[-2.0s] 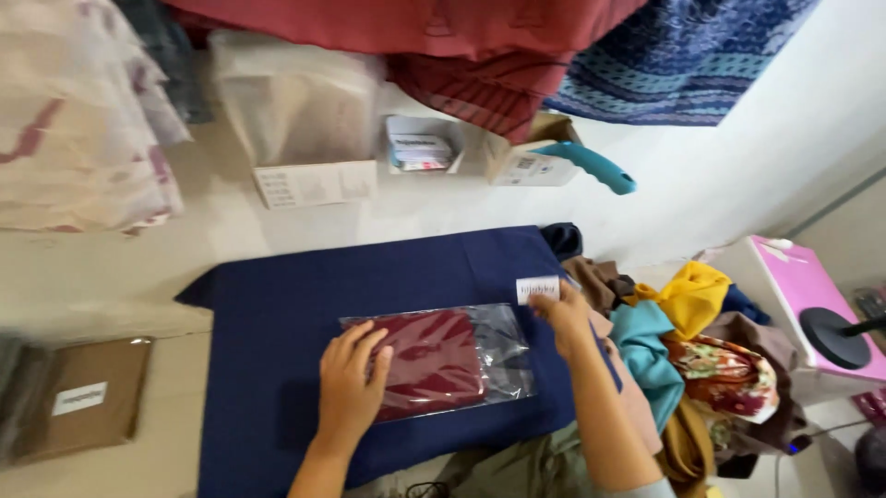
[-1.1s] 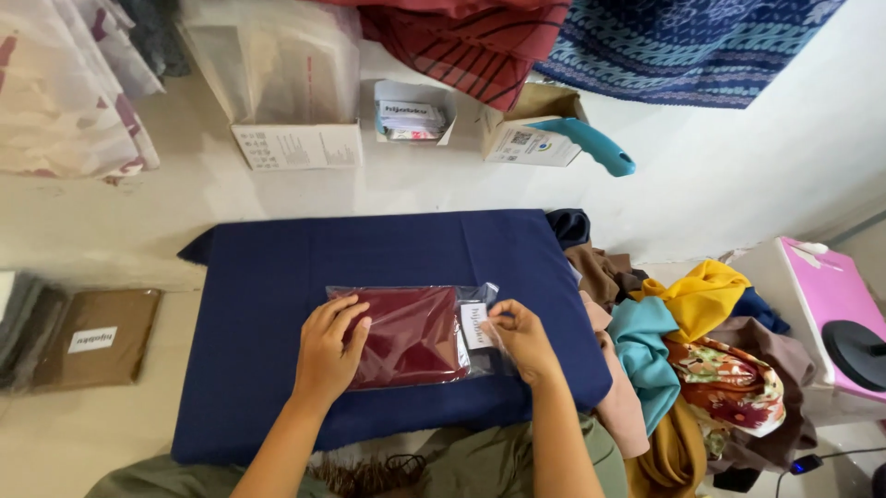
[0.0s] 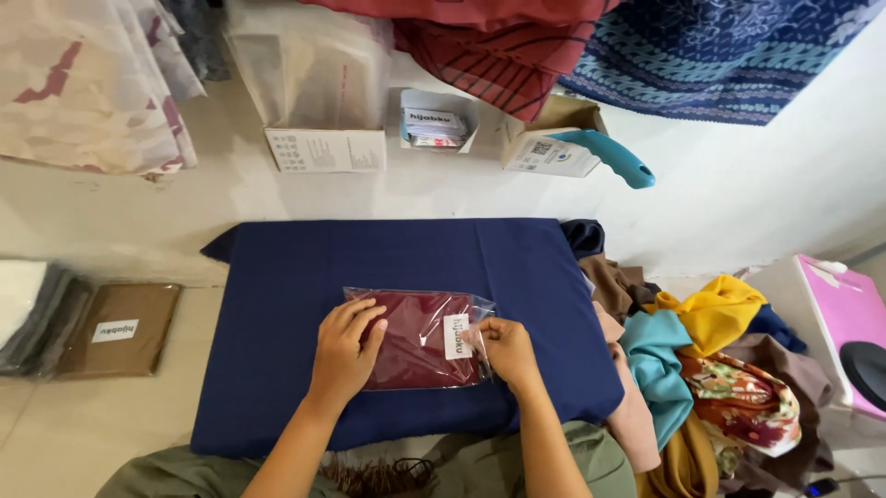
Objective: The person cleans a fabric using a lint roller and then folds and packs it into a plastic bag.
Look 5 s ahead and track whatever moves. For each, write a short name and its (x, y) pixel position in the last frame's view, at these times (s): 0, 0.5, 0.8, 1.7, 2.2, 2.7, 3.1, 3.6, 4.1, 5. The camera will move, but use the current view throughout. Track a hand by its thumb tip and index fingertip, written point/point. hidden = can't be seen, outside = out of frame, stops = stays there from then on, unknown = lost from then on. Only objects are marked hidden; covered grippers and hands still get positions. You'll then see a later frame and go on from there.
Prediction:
white hijabku label card: (457, 336) (433, 341) (433, 343) (429, 345) (418, 341) stops
left hand: (386, 320)/(387, 308) (386, 320)/(385, 309) (385, 321)/(385, 311) (385, 320)/(384, 311) (384, 319)/(384, 309) (385, 321)/(385, 312) (386, 327)/(384, 313) (387, 328)/(383, 313) (406, 339)/(392, 299) (464, 294)/(461, 285)
right hand: (465, 337)/(469, 337) (454, 348)/(452, 343) (461, 355)/(452, 351) (470, 354)/(452, 356) (461, 359)/(444, 354) (499, 328)/(482, 319) (517, 348)/(527, 304) (555, 320)/(568, 296) (440, 347)/(467, 302) (523, 329)/(541, 304)

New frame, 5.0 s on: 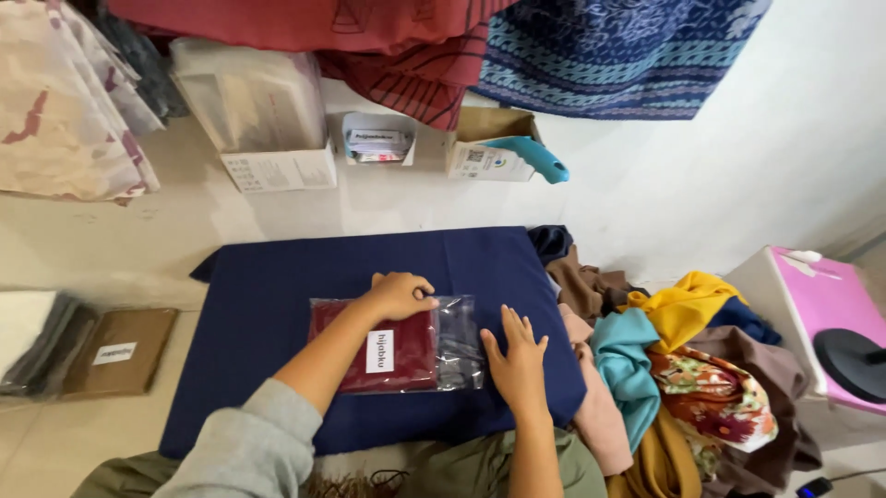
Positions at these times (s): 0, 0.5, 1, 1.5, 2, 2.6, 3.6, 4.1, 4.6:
white hijabku label card: (379, 351) (394, 293) hidden hidden hidden hidden hidden hidden hidden
clear plastic bag with folded maroon fabric: (383, 344) (389, 285) (377, 260) (372, 321) (375, 314) (375, 311) (378, 317) stops
left hand: (433, 302)/(431, 294) (396, 228)/(397, 225) (342, 283)/(333, 278) (338, 385)/(338, 387) (333, 367)/(335, 359) (342, 347)/(337, 323) (381, 308)/(371, 279) stops
right hand: (481, 331)/(501, 307) (466, 296)/(481, 269) (448, 274)/(443, 276) (428, 378)/(423, 373) (433, 350)/(431, 355) (434, 348)/(435, 355) (377, 304)/(393, 272) stops

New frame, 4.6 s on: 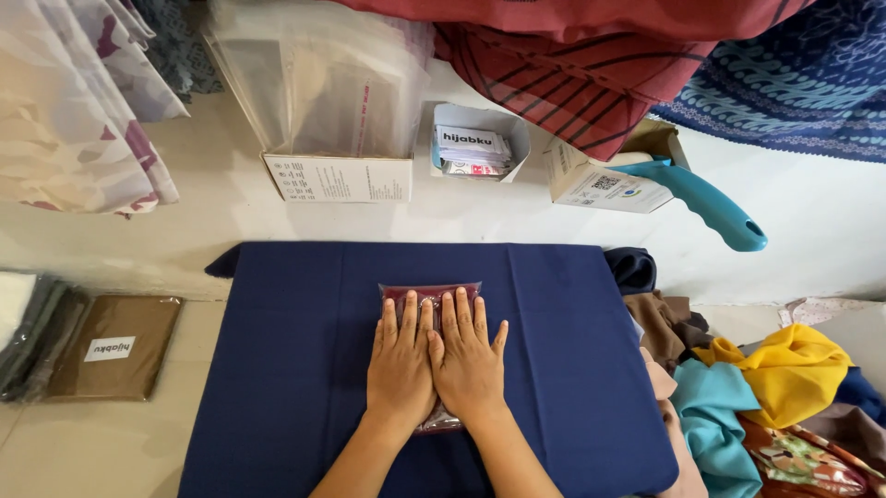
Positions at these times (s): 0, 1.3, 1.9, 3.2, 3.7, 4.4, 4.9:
clear plastic bag with folded maroon fabric: (432, 353) (431, 354) (432, 355) (432, 354) (429, 356) (434, 356) (471, 396)
left hand: (436, 347)/(423, 306) (436, 347)/(423, 307) (438, 344)/(424, 307) (440, 331)/(423, 299) (414, 332)/(409, 294) (418, 425)/(409, 392) (383, 365)/(383, 357)
right hand: (431, 336)/(450, 298) (432, 335)/(449, 300) (434, 335)/(448, 300) (430, 335)/(437, 295) (437, 330)/(435, 296) (475, 430)/(470, 392) (533, 360)/(524, 356)

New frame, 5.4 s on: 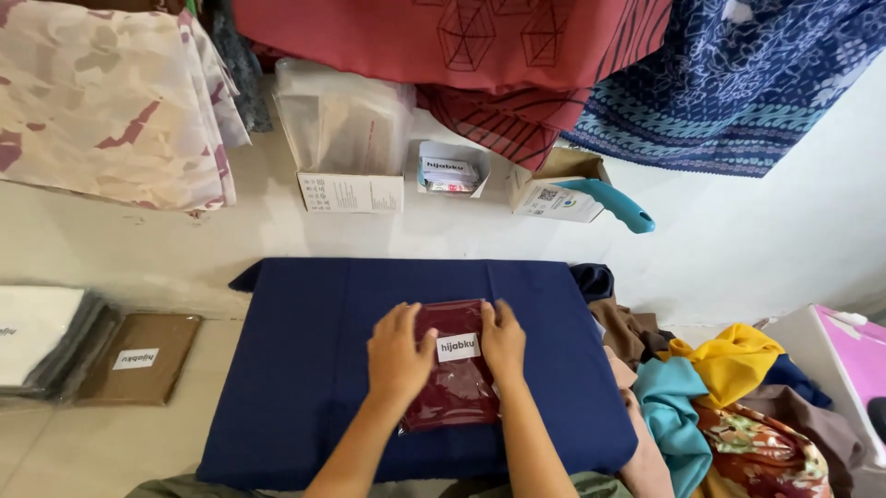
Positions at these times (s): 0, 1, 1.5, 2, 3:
white hijabku label card: (458, 346) hidden hidden (452, 346) (147, 344)
clear plastic bag with folded maroon fabric: (450, 365) (444, 358) (444, 358) (443, 366) (158, 340)
left hand: (431, 334)/(417, 307) (451, 339)/(437, 309) (448, 340)/(438, 310) (443, 330)/(433, 309) (138, 357)/(124, 376)
right hand: (485, 309)/(495, 303) (440, 337)/(454, 308) (442, 334)/(456, 309) (541, 359)/(547, 335) unknown

